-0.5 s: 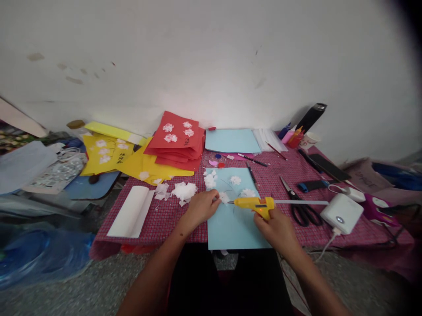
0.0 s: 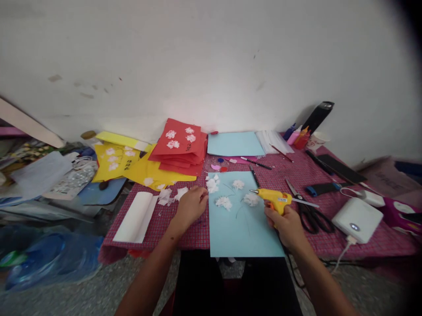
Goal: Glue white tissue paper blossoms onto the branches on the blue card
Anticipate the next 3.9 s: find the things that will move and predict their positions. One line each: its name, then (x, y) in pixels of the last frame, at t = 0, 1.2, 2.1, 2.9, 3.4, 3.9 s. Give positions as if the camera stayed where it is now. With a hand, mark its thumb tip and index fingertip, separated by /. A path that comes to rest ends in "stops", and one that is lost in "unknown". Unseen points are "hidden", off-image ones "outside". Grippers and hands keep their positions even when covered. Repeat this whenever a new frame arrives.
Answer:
small white tissue paper petal: hidden hidden (205, 197) (222, 206) (223, 205) (224, 201)
left hand: (206, 197)/(209, 197) (203, 193)/(205, 196) (202, 199)/(202, 203) (220, 211)/(220, 217) (221, 210)/(220, 214) (224, 213)/(222, 200)

